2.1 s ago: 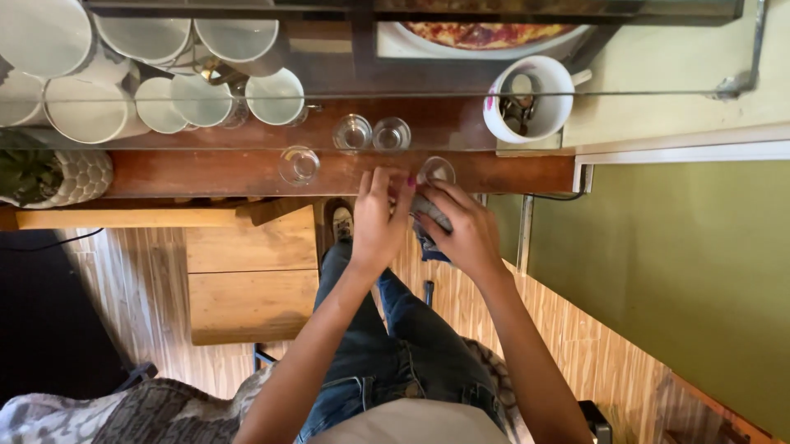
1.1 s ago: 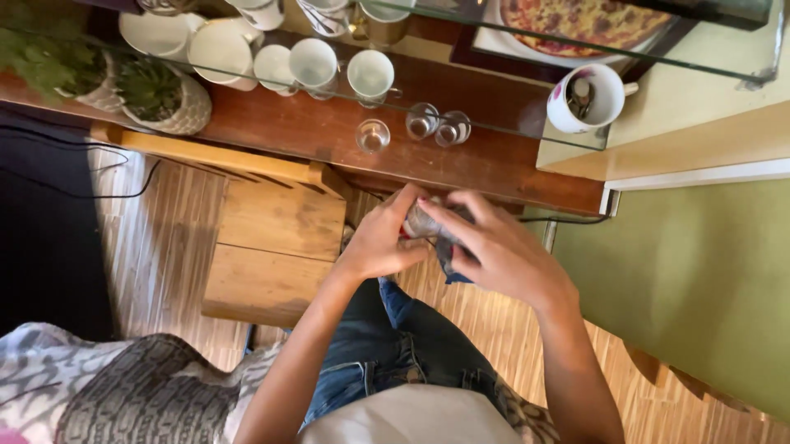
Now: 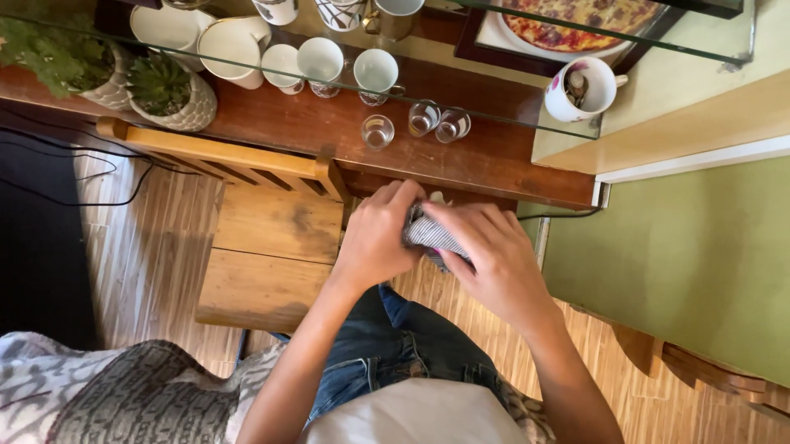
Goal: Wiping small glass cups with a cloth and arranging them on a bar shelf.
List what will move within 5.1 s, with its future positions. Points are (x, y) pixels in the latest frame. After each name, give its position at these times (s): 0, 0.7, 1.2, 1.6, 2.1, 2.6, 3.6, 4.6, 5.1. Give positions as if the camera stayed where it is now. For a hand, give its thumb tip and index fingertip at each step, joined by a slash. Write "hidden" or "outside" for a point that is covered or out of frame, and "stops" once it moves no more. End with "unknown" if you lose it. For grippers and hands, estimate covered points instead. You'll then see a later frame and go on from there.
striped grey and blue cloth: (432, 234) (453, 229) (450, 221) (430, 220) (432, 207) (458, 191) (448, 203) (462, 216) (459, 192)
clear shot glass: (413, 224) (412, 214) (411, 206) (406, 203) (401, 198) (396, 194) (407, 195) (406, 195) (429, 205)
left hand: (424, 237)/(421, 202) (425, 219)/(429, 195) (431, 220)/(413, 183) (428, 222)/(418, 193) (407, 202)/(398, 181) (422, 191)/(411, 181) (414, 183)/(408, 183) (433, 211)/(414, 177) (435, 208)/(440, 173)
right hand: (442, 250)/(435, 211) (440, 225)/(443, 207) (470, 210)/(466, 199) (437, 232)/(430, 204) (417, 203)/(420, 184) (483, 185)/(489, 169) (442, 194)/(433, 159) (447, 203)/(444, 187) (457, 175)/(462, 159)

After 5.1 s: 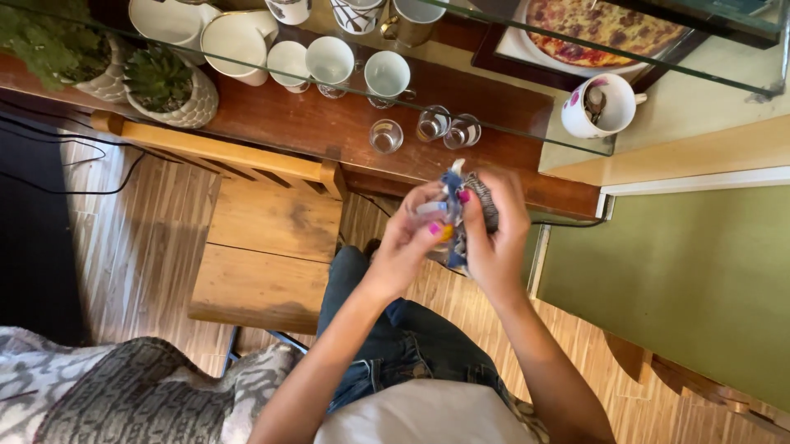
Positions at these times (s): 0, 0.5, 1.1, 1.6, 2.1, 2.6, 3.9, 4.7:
striped grey and blue cloth: (467, 212) (461, 231) (458, 230) (418, 226) (425, 215) (403, 211) (409, 186) (463, 207)
clear shot glass: (433, 222) (434, 215) (415, 210) (384, 193) (378, 185) (373, 173) (381, 137) (381, 144)
shot glass with red, white and blue stripes: (463, 131) (463, 131) (463, 131) (463, 131) (463, 131) (463, 131) (463, 131) (460, 152)
left hand: (440, 226)/(445, 188) (435, 209)/(441, 176) (422, 197)/(420, 183) (390, 186)/(386, 175) (398, 196)/(372, 163) (372, 194)/(369, 145) (376, 162)/(368, 115) (444, 190)/(446, 170)
right hand: (465, 195)/(470, 178) (462, 214)/(459, 209) (459, 214)/(470, 193) (423, 223)/(433, 206) (407, 200)/(412, 172) (381, 205)/(387, 178) (392, 179)/(399, 143) (451, 198)/(455, 170)

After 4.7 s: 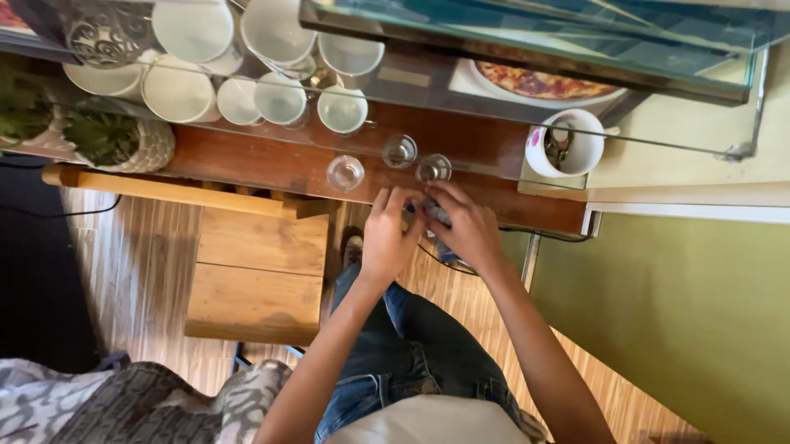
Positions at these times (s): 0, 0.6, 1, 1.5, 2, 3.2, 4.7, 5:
striped grey and blue cloth: (439, 226) (457, 257) (465, 236) (386, 251) (361, 275) (383, 255) (373, 239) (362, 247)
shot glass with red, white and blue stripes: (433, 170) (442, 208) (408, 213) (372, 236) (347, 223) (339, 212) hidden (337, 239)
left hand: (417, 213)/(417, 194) (436, 228)/(441, 190) (416, 223)/(412, 204) (361, 219)/(381, 208) (321, 207)/(352, 205) (358, 226)/(359, 202) (348, 246)/(335, 214) (348, 255)/(346, 221)
right hand: (426, 217)/(429, 189) (442, 258)/(443, 230) (458, 220)/(464, 195) (385, 233)/(385, 210) (356, 256)/(343, 240) (363, 236)/(346, 216) (362, 234)/(366, 213) (357, 256)/(344, 231)

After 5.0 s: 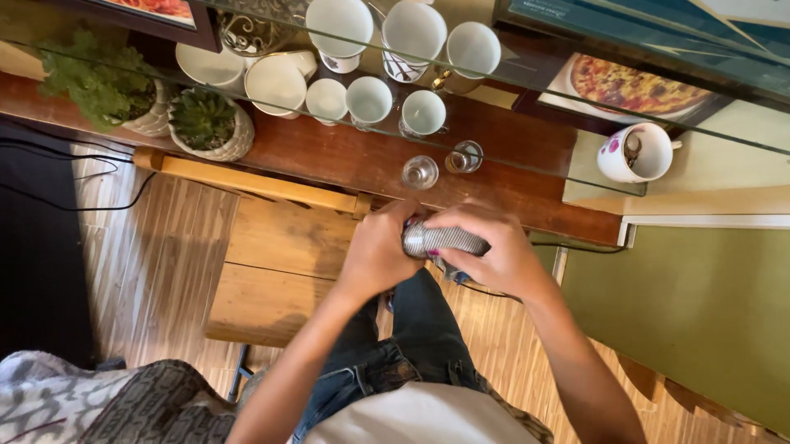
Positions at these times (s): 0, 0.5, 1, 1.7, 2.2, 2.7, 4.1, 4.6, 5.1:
striped grey and blue cloth: (447, 244) (435, 237) (430, 227) (476, 226) (439, 244) (438, 246) (461, 251) (459, 250) (448, 226)
shot glass with red, white and blue stripes: (412, 237) (411, 233) (414, 225) (419, 215) (415, 217) (411, 220) (424, 243) (419, 222) (417, 186)
left hand: (421, 254)/(422, 220) (423, 246)/(418, 208) (399, 227)/(399, 204) (427, 226)/(426, 199) (419, 213)/(430, 200) (390, 197)/(430, 194) (396, 212)/(440, 221) (434, 225)/(424, 197) (426, 207)/(408, 161)
right hand: (438, 253)/(431, 227) (430, 248)/(433, 222) (429, 221)/(442, 190) (474, 221)/(485, 190) (429, 236)/(443, 205) (432, 240)/(435, 206) (461, 229)/(463, 183) (448, 240)/(448, 202) (437, 212)/(437, 180)

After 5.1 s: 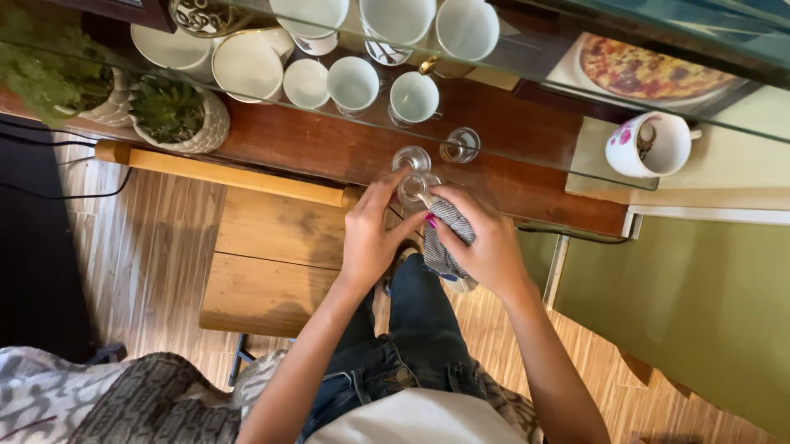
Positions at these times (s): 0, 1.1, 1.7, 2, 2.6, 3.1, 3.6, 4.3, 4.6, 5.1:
striped grey and blue cloth: (448, 238) (445, 219) (466, 226) (473, 227) (490, 260) (472, 281) (444, 287) (467, 278) (454, 280) (450, 260)
shot glass with red, white and blue stripes: (416, 191) (418, 172) stops
shot glass with yellow print: (460, 146) (460, 146) (460, 146) (478, 158) (487, 209) (440, 236) hidden hidden hidden (405, 247)
left hand: (425, 216)/(405, 168) (425, 193)/(402, 153) (470, 216)/(472, 196) (474, 213)/(473, 193) (454, 215)/(451, 210) (427, 217)/(445, 217) (420, 225)/(432, 221) (433, 228)/(438, 234) (425, 231)/(432, 230) (424, 265)/(420, 214)
right hand: (436, 222)/(436, 189) (439, 208)/(449, 165) (464, 214)/(461, 172) (471, 216)/(466, 178) (478, 259)/(478, 231) (463, 273)/(466, 239) (439, 272)/(442, 249) (457, 258)/(450, 232) (456, 279)/(438, 245) (450, 278)/(441, 238)

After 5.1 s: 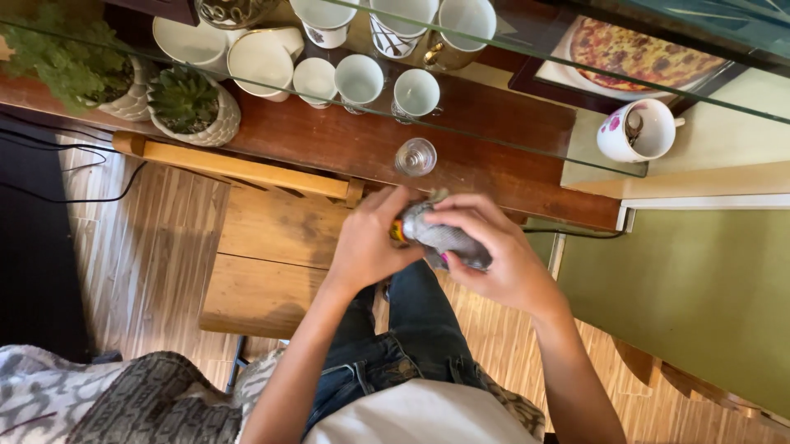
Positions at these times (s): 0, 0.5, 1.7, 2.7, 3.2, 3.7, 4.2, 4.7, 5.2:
striped grey and blue cloth: (444, 237) (429, 237) (440, 233) (426, 234) (424, 216) (425, 222) (457, 223) (447, 219) (436, 208)
shot glass with yellow print: (401, 229) (408, 233) (419, 229) (397, 219) (387, 214) (392, 215) (415, 217) (407, 202) (415, 173)
left hand: (420, 247)/(415, 196) (426, 243)/(416, 206) (432, 235)/(424, 204) (413, 235)/(408, 207) (406, 225)/(393, 199) (409, 213)/(390, 177) (427, 220)/(406, 223) (418, 214)/(417, 208) (401, 194)/(421, 189)
right hand: (445, 256)/(436, 214) (429, 251)/(420, 221) (435, 242)/(432, 219) (418, 242)/(417, 221) (448, 206)/(445, 203) (431, 238)/(440, 186) (450, 214)/(467, 178) (437, 216)/(447, 175) (435, 224)/(421, 193)

